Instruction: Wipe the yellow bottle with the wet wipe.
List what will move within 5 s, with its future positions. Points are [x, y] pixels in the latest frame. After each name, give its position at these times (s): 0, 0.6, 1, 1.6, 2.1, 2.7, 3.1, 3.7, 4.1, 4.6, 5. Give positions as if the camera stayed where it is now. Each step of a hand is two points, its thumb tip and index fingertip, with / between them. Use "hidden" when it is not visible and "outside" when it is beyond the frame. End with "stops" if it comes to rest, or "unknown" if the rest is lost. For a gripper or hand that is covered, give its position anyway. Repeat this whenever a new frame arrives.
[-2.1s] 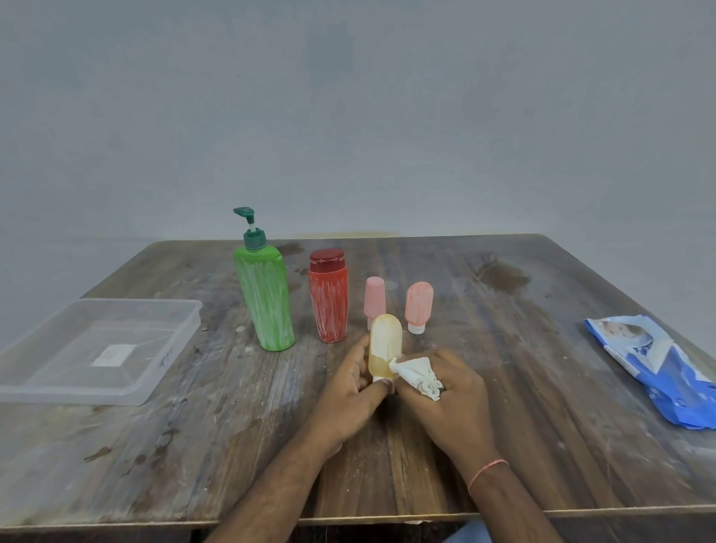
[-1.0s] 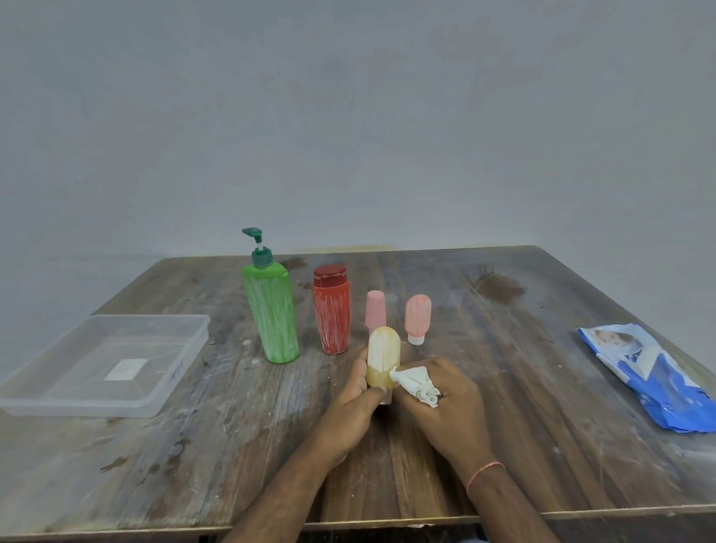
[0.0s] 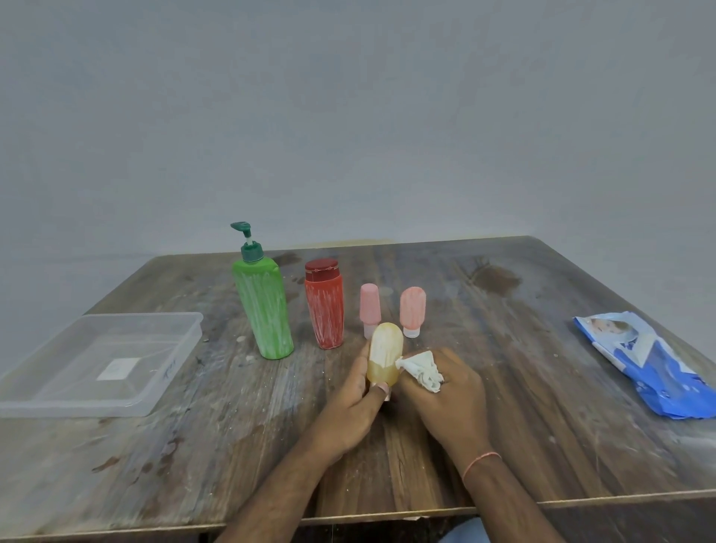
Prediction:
yellow travel bottle: [384, 356] [388, 359] [390, 360] [392, 361] [394, 363] [396, 366] [399, 368] [399, 369] stops
white wet wipe: [422, 369] [430, 364] [432, 366] [432, 366] [437, 364] [438, 364] [442, 363] [441, 364] [437, 367] [440, 364] [433, 371]
left hand: [386, 385]/[379, 335] [386, 386]/[380, 340] [390, 387]/[385, 340] [387, 387]/[388, 352] [387, 389]/[390, 350] [389, 395]/[386, 367] [391, 393]/[394, 344] [391, 395]/[396, 341] stops
right hand: [403, 371]/[410, 371] [408, 364]/[412, 360] [409, 366]/[416, 362] [409, 366]/[417, 365] [416, 363]/[419, 353] [418, 363]/[424, 360] [423, 360]/[427, 357] [425, 362]/[426, 356] [422, 363]/[422, 353] [427, 360]/[426, 355] [416, 367]/[417, 367]

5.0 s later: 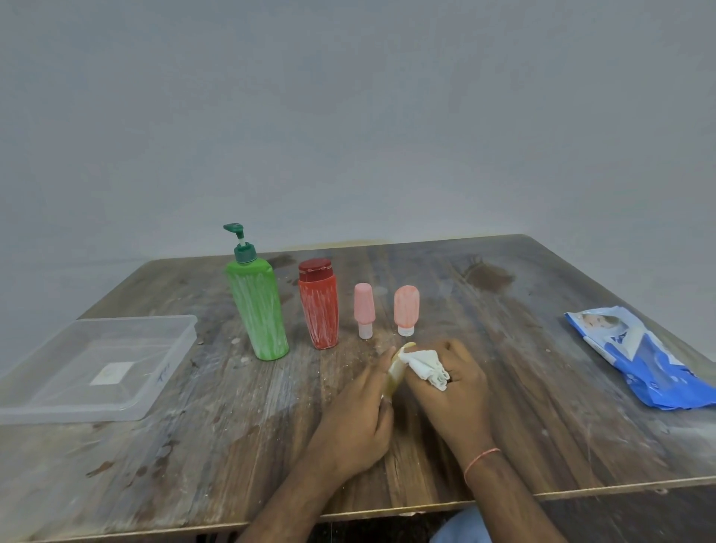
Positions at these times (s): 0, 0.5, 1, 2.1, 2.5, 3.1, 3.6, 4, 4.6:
yellow travel bottle: [396, 371] [397, 368] [397, 365] [392, 366] [387, 365] [382, 361] [386, 362] stops
white wet wipe: [426, 367] [427, 367] [420, 373] [411, 380] [413, 375] [414, 368] [424, 364] stops
left hand: [386, 396]/[395, 338] [386, 396]/[393, 338] [386, 397]/[391, 337] [378, 399]/[383, 341] [382, 391]/[388, 340] [380, 383]/[379, 342] [381, 385]/[380, 348] [382, 385]/[383, 348] [384, 388]/[388, 348]
right hand: [409, 364]/[411, 364] [412, 363]/[413, 366] [406, 366]/[411, 365] [396, 375]/[394, 368] [401, 371]/[397, 361] [402, 370]/[403, 355] [411, 360]/[412, 351] [406, 366]/[405, 353] [407, 367]/[404, 355]

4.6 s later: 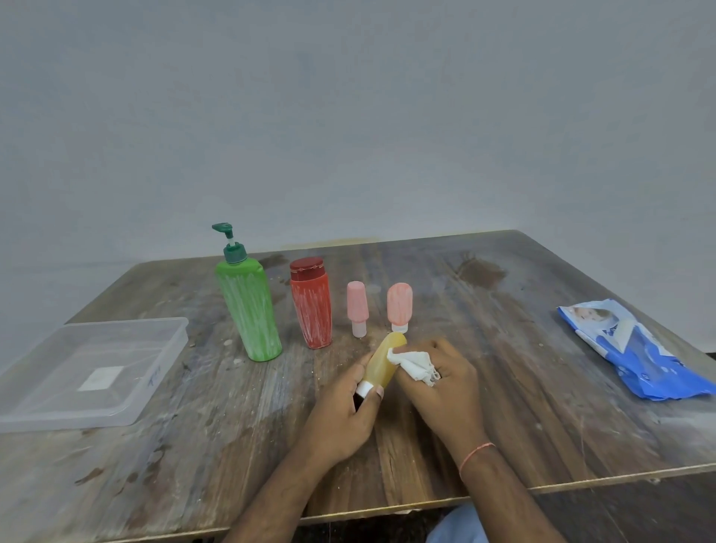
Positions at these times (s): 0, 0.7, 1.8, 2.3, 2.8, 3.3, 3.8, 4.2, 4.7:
yellow travel bottle: [383, 363] [380, 368] [389, 371] [388, 364] [375, 350] [360, 349] [372, 366] [379, 378] [364, 367]
white wet wipe: [414, 365] [396, 374] [430, 352] [441, 349] [414, 363] [396, 381] [397, 378] [417, 362] [406, 374]
left hand: [378, 386]/[381, 346] [377, 395]/[390, 369] [388, 394]/[384, 350] [384, 390]/[383, 346] [371, 375]/[373, 348] [366, 364]/[370, 344] [357, 355]/[383, 383] [365, 357]/[372, 407] [344, 351]/[366, 415]
right hand: [400, 364]/[398, 353] [389, 373]/[379, 353] [415, 352]/[415, 335] [422, 347]/[431, 335] [405, 362]/[408, 349] [376, 382]/[377, 366] [383, 374]/[385, 363] [405, 362]/[402, 343] [390, 370]/[396, 363]

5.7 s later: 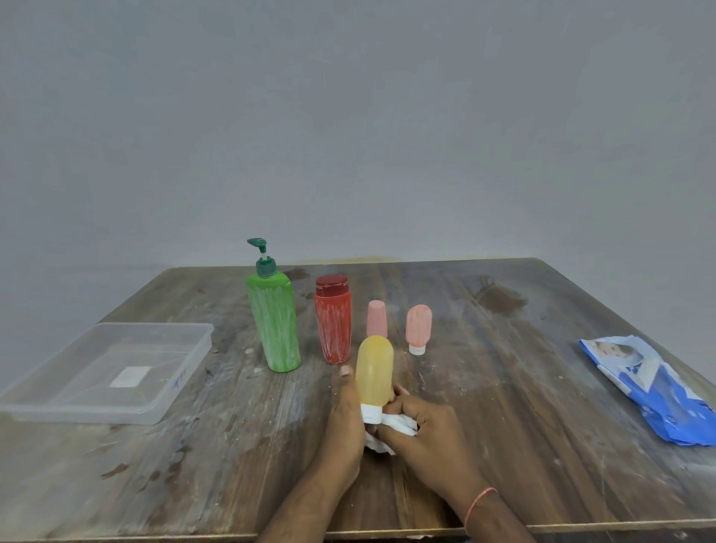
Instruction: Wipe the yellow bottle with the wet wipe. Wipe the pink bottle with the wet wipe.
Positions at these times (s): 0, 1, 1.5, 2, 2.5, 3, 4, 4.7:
yellow travel bottle: [374, 375] [371, 370] [367, 372] [364, 375] [374, 373] [380, 372] [469, 331] [467, 326]
white wet wipe: [395, 428] [398, 423] [401, 418] [406, 415] [400, 417] [394, 432] [494, 433] [493, 434]
left hand: [348, 371]/[384, 396] [366, 361]/[385, 376] [359, 368]/[381, 372] [356, 372]/[376, 371] [366, 378]/[379, 372] [390, 390]/[376, 367] [476, 334]/[452, 322] [470, 328]/[445, 315]
right hand: [373, 423]/[376, 422] [381, 417]/[388, 418] [384, 415]/[390, 408] [386, 413]/[390, 397] [384, 412]/[381, 399] [374, 425]/[373, 421] [474, 429]/[480, 423] [472, 430]/[478, 423]

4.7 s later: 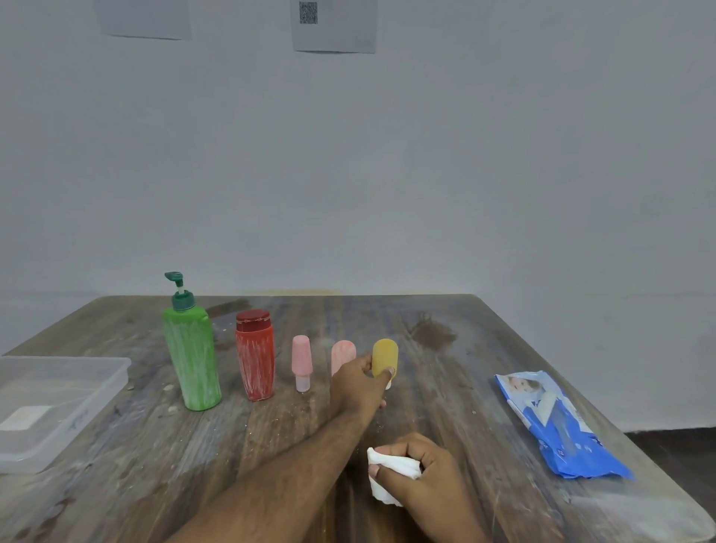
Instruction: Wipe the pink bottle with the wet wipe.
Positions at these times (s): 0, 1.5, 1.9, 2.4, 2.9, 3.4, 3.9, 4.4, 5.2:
pink travel bottle: [342, 357] [323, 394] [312, 412] [309, 409] [315, 412] [315, 412] [318, 413] [319, 418] [320, 419]
white wet wipe: [392, 472] [393, 459] [349, 443] [338, 448] [343, 443] [339, 449] [330, 457] [331, 454] [336, 446]
left hand: [389, 364]/[369, 351] [329, 422]/[327, 403] [315, 442]/[313, 414] [308, 440]/[311, 410] [316, 446]/[318, 416] [315, 447]/[311, 417] [311, 452]/[312, 420] stops
right hand: [373, 469]/[378, 461] [379, 463]/[379, 445] [333, 444]/[338, 437] [317, 447]/[324, 437] [326, 441]/[331, 432] [317, 446]/[326, 437] [314, 452]/[320, 442] [318, 450]/[322, 440] [318, 446]/[322, 432]

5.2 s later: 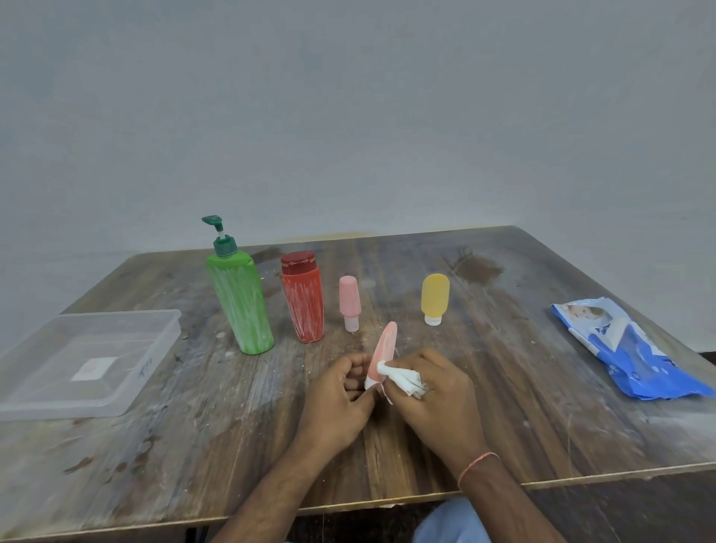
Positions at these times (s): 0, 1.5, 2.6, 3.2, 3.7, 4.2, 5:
right hand: [385, 381]/[387, 367] [392, 377]/[396, 363] [397, 372]/[404, 368] [398, 375]/[404, 373] [398, 375]/[396, 362] [396, 374]/[398, 368] [394, 376]/[394, 369]

